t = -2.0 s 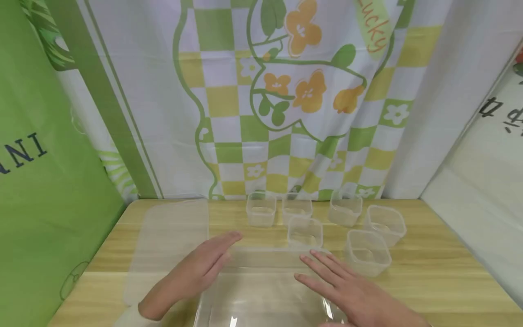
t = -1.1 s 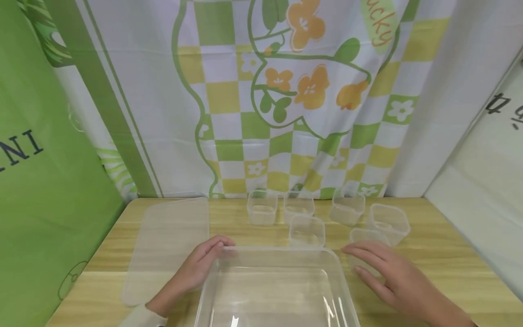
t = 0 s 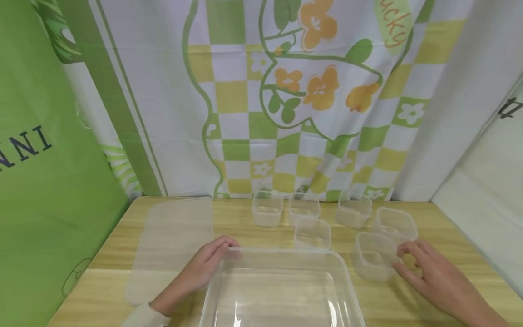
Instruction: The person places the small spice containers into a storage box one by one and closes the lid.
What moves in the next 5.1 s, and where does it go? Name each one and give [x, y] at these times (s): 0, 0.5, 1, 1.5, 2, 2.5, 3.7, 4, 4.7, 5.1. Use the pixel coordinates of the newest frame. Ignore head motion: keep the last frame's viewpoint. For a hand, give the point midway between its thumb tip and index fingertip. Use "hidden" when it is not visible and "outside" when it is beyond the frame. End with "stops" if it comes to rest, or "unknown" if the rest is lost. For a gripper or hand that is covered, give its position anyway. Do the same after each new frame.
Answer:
small clear plastic container: [377, 255] [377, 256] [377, 256] [376, 256] [374, 258] [378, 247] [332, 243] [310, 245] [271, 258] [260, 258]
right hand: [396, 260] [396, 268] [397, 269] [396, 271] [396, 267] [398, 260] [358, 258] [334, 257] [290, 264] [280, 265]

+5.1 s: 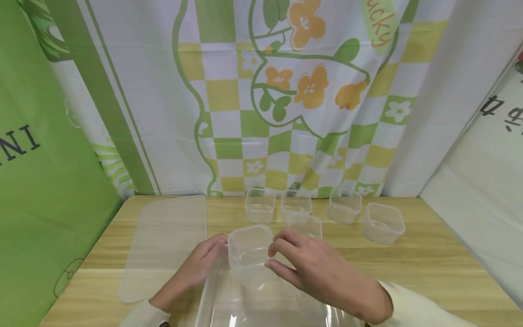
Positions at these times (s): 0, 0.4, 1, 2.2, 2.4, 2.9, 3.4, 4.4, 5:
small clear plastic container: [251, 253] [242, 262] [235, 277] [234, 273] stops
right hand: [271, 260] [261, 268] [256, 281] [252, 287] [251, 286] [249, 285] [249, 282] [314, 216] [361, 206]

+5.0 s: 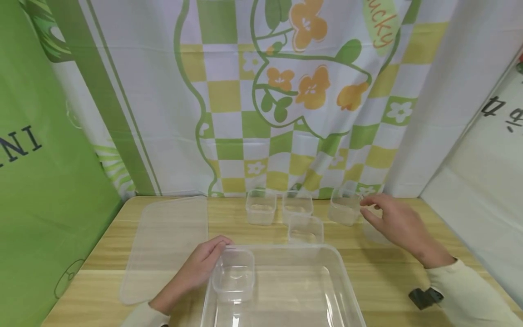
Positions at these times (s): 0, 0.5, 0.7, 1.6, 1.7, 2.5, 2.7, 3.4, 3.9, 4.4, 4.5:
right hand: [362, 207] [390, 219] [396, 223] [398, 228] [398, 229] [397, 232] [397, 233] [397, 233] [398, 232] [401, 230] [402, 230]

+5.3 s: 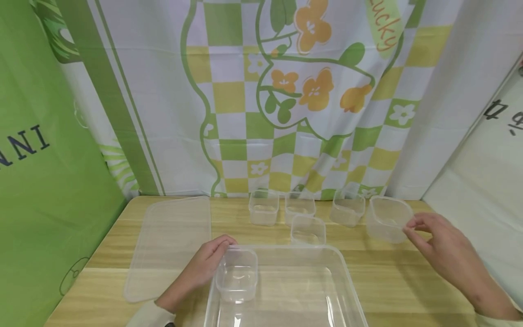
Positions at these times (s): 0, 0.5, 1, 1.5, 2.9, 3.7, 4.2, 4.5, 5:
small clear plastic container: [389, 219] [379, 214] [354, 224] [317, 252] [263, 307] [253, 312] [246, 312] [243, 313] [237, 313]
right hand: [406, 228] [398, 229] [378, 243] [346, 273] [292, 326] outside outside outside outside

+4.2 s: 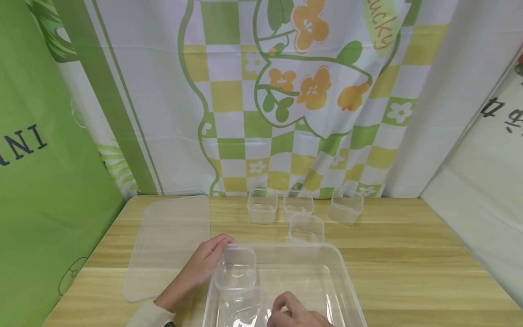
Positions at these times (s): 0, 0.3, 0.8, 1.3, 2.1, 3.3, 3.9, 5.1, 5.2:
right hand: outside outside outside outside [301, 280] [358, 211] [362, 206] [359, 209] [360, 210]

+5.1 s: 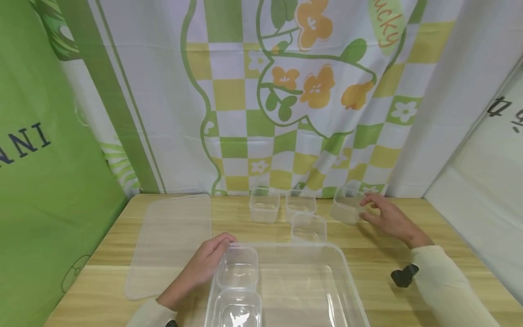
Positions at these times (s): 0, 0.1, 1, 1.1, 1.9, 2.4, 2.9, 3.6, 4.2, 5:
small clear plastic container: [348, 205] [348, 205] [348, 206] [349, 205] [359, 206] [361, 201] [353, 202] [328, 222] [307, 247] [288, 274]
right hand: [362, 209] [362, 210] [364, 213] [364, 213] [373, 215] [378, 213] [375, 219] [355, 239] [333, 260] [311, 282]

